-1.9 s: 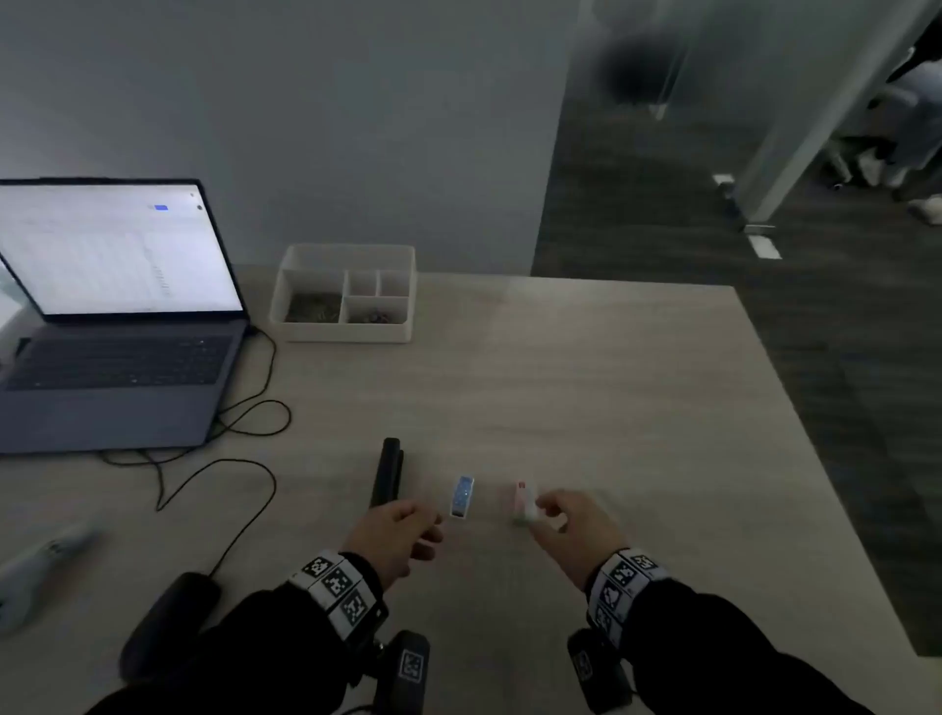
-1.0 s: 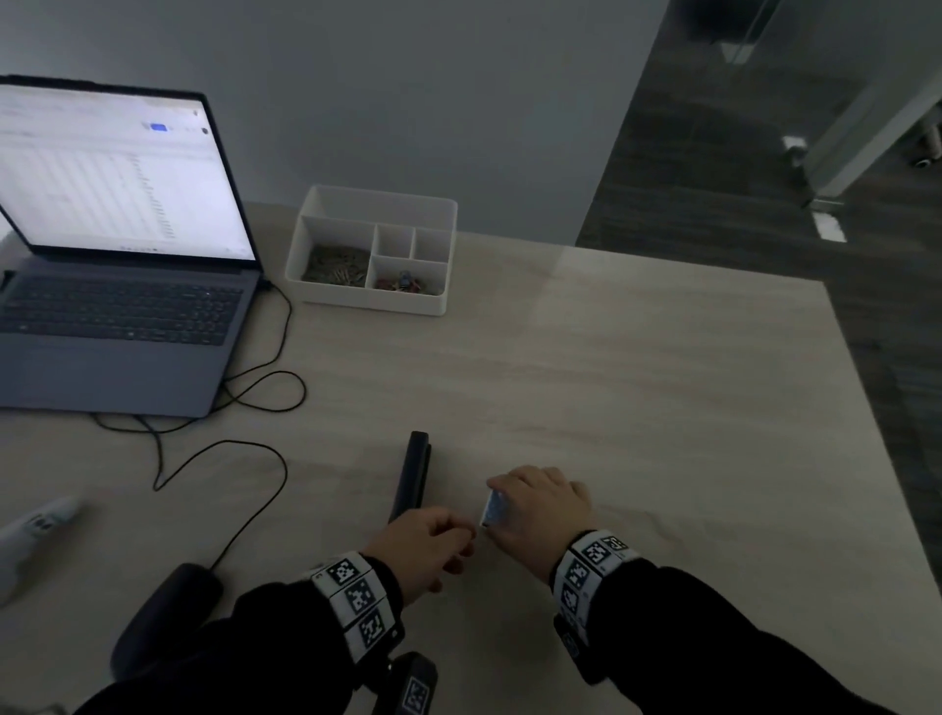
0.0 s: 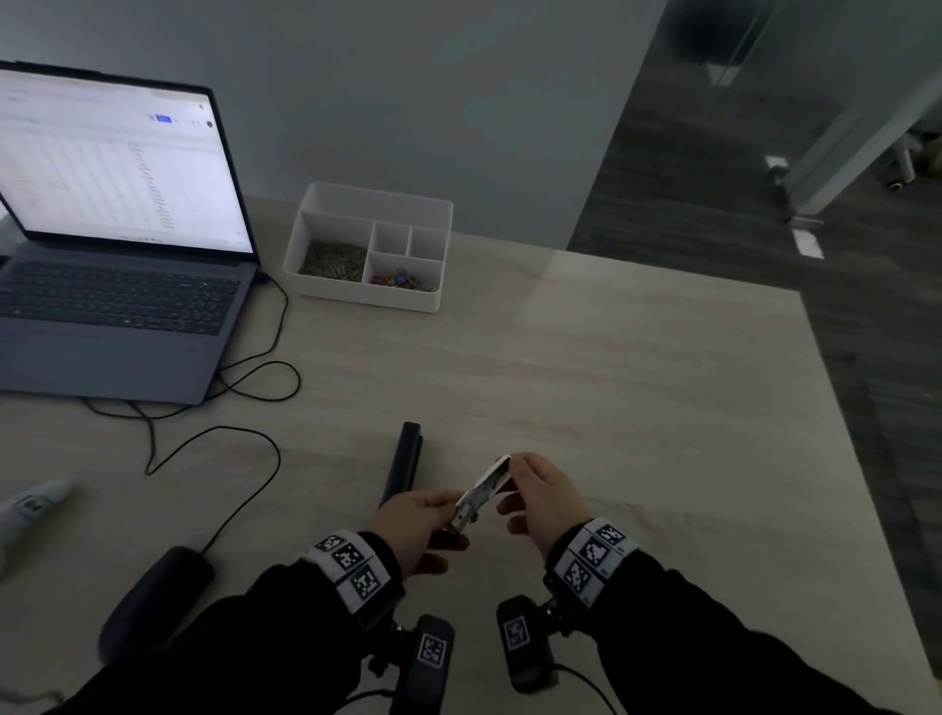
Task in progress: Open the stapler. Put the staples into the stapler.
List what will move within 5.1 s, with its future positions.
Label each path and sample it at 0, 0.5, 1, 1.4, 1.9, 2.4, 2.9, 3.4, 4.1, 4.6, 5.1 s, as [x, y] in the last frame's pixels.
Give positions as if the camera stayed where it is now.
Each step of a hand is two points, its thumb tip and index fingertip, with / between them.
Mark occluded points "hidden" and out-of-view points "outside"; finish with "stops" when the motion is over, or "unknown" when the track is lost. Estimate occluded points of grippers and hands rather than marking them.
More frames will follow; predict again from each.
black stapler: [402, 464] [401, 470] [431, 483] [421, 505] [445, 487] [471, 455] [468, 461] stops
small white and red staple box: hidden hidden hidden hidden hidden hidden hidden hidden [549, 516] [463, 527] [412, 529]
left hand: [457, 502]/[476, 501] [416, 510]/[379, 481] [416, 502]/[414, 489] [434, 530]/[427, 475] [428, 513]/[436, 500] [435, 498]/[435, 484] [441, 519]/[440, 483] [450, 540]/[450, 471] [436, 536]/[431, 489] [450, 555]/[470, 495] [394, 545]/[416, 514]
right hand: [516, 460]/[496, 472] [500, 467]/[497, 480] [458, 499]/[449, 457] [429, 503]/[418, 486] [472, 464]/[456, 442] [536, 411]/[521, 402] [518, 410]/[523, 387] [513, 402]/[523, 386] [537, 540]/[549, 493] [444, 568]/[460, 510] [445, 512]/[437, 507]

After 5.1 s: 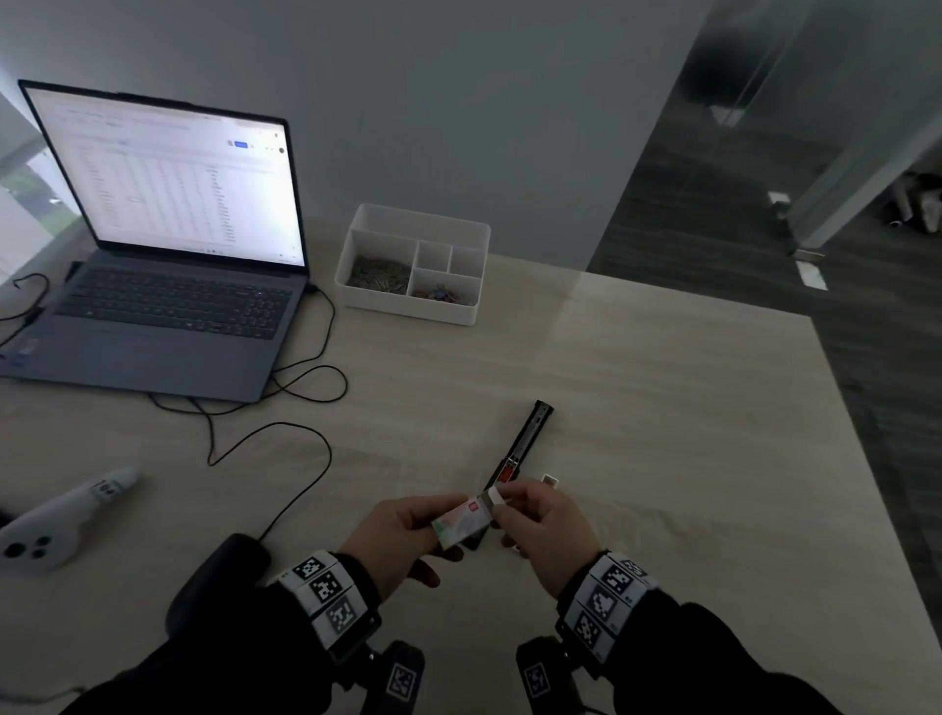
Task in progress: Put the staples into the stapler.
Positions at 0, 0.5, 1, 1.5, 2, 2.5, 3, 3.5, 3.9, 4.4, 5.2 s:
small white and red staple box: [462, 520] [452, 511] [440, 519] [449, 519] [465, 512] [466, 508] [462, 512] [460, 509] [456, 506] [458, 505] [427, 502]
left hand: [447, 534]/[469, 505] [435, 513]/[443, 495] [433, 513]/[440, 493] [441, 516]/[451, 497] [449, 515]/[464, 497] [452, 511]/[464, 493] [455, 511]/[462, 493] [456, 508]/[459, 491] [452, 504]/[456, 489] [454, 503]/[459, 486] [431, 495]/[417, 495]
right hand: [495, 504]/[489, 499] [483, 495]/[481, 494] [458, 507]/[466, 509] [468, 510]/[475, 510] [494, 496]/[504, 501] [509, 493]/[517, 495] [495, 508]/[506, 507] [481, 515]/[492, 515] [477, 521]/[486, 517] [479, 517]/[486, 514] [522, 507]/[530, 500]

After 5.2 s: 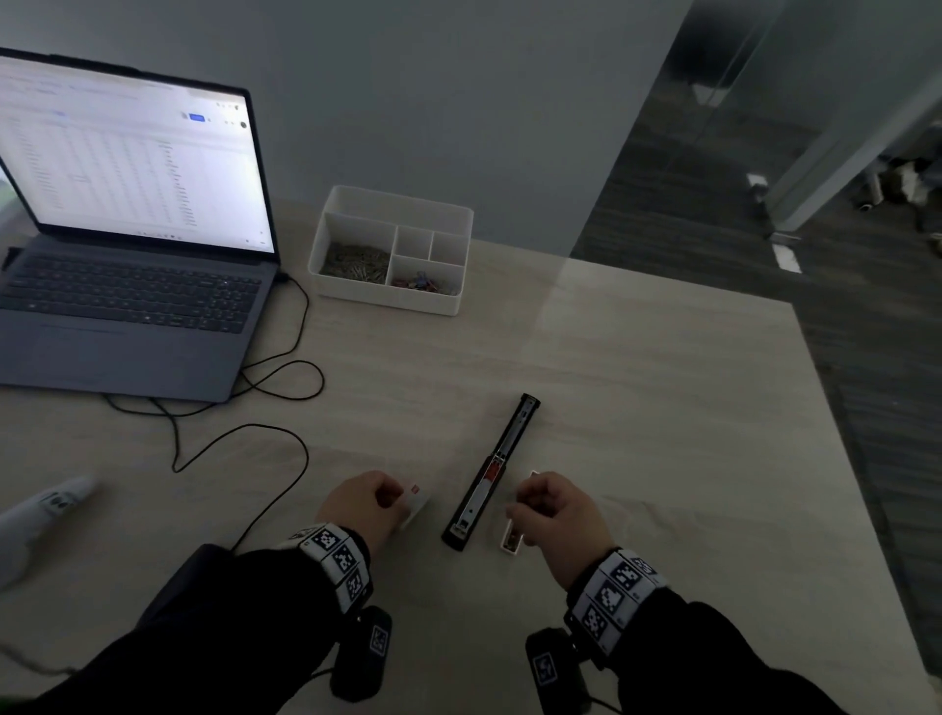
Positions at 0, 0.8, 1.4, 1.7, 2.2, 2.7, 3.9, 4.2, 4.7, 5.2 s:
strip of staples: hidden [499, 497] [487, 494] [484, 490] [489, 471] [473, 495] [482, 486] [480, 489] [478, 496] hidden
left hand: [414, 497]/[399, 497] [496, 495]/[509, 509] [483, 489]/[489, 493] [477, 483]/[482, 486] [452, 498]/[448, 495] [455, 494]/[449, 494] [460, 506]/[454, 502] [459, 505]/[454, 502] [470, 510]/[462, 503] [523, 533]/[514, 522]
right hand: [509, 508]/[517, 501] [502, 500]/[505, 491] [494, 496]/[498, 496] [491, 495]/[492, 491] [496, 466]/[495, 475] [478, 488]/[477, 497] [492, 471]/[492, 479] [488, 474]/[489, 481] [488, 481]/[489, 492] [523, 523]/[528, 527]

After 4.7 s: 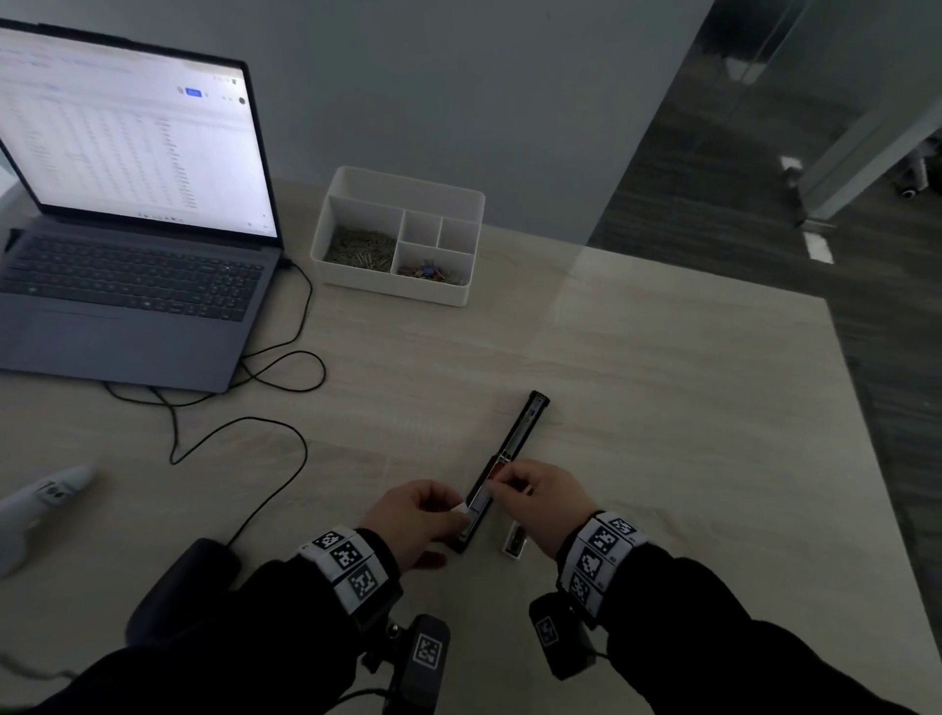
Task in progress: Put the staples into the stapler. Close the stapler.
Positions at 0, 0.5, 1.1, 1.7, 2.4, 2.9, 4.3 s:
small blue and white stapler: [517, 537] [517, 537] [539, 515] [539, 511] [549, 535] [556, 529] hidden
left hand: [471, 514]/[463, 507] [526, 541]/[517, 528] [522, 545]/[511, 515] [523, 545]/[517, 520] [517, 555]/[524, 527] [455, 523]/[472, 520] [477, 524]/[484, 481]
right hand: [491, 484]/[492, 496] [526, 530]/[531, 537] [538, 506]/[533, 512] [535, 506]/[534, 511] [542, 538]/[537, 522] [541, 531]/[553, 523] [523, 405]/[521, 433]

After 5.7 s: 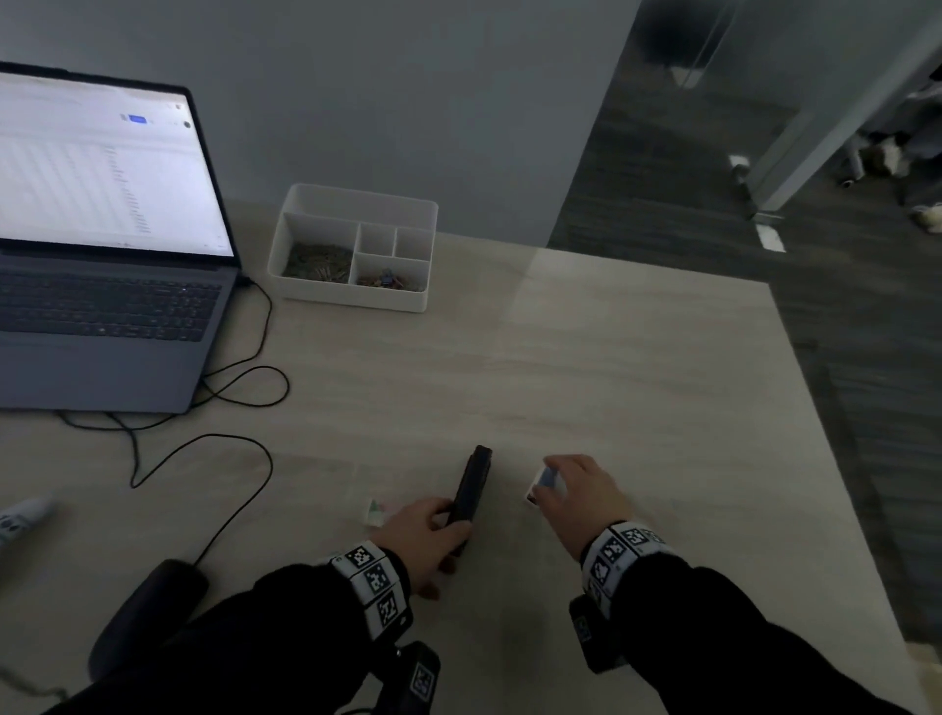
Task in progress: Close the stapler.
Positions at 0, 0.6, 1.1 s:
small blue and white stapler: [542, 482] [530, 505] [536, 513]
left hand: [470, 521]/[463, 503] [485, 517]/[473, 503] [418, 520]/[382, 493]
right hand: [535, 486]/[544, 462] [530, 518]/[522, 488] [535, 523]/[532, 496]

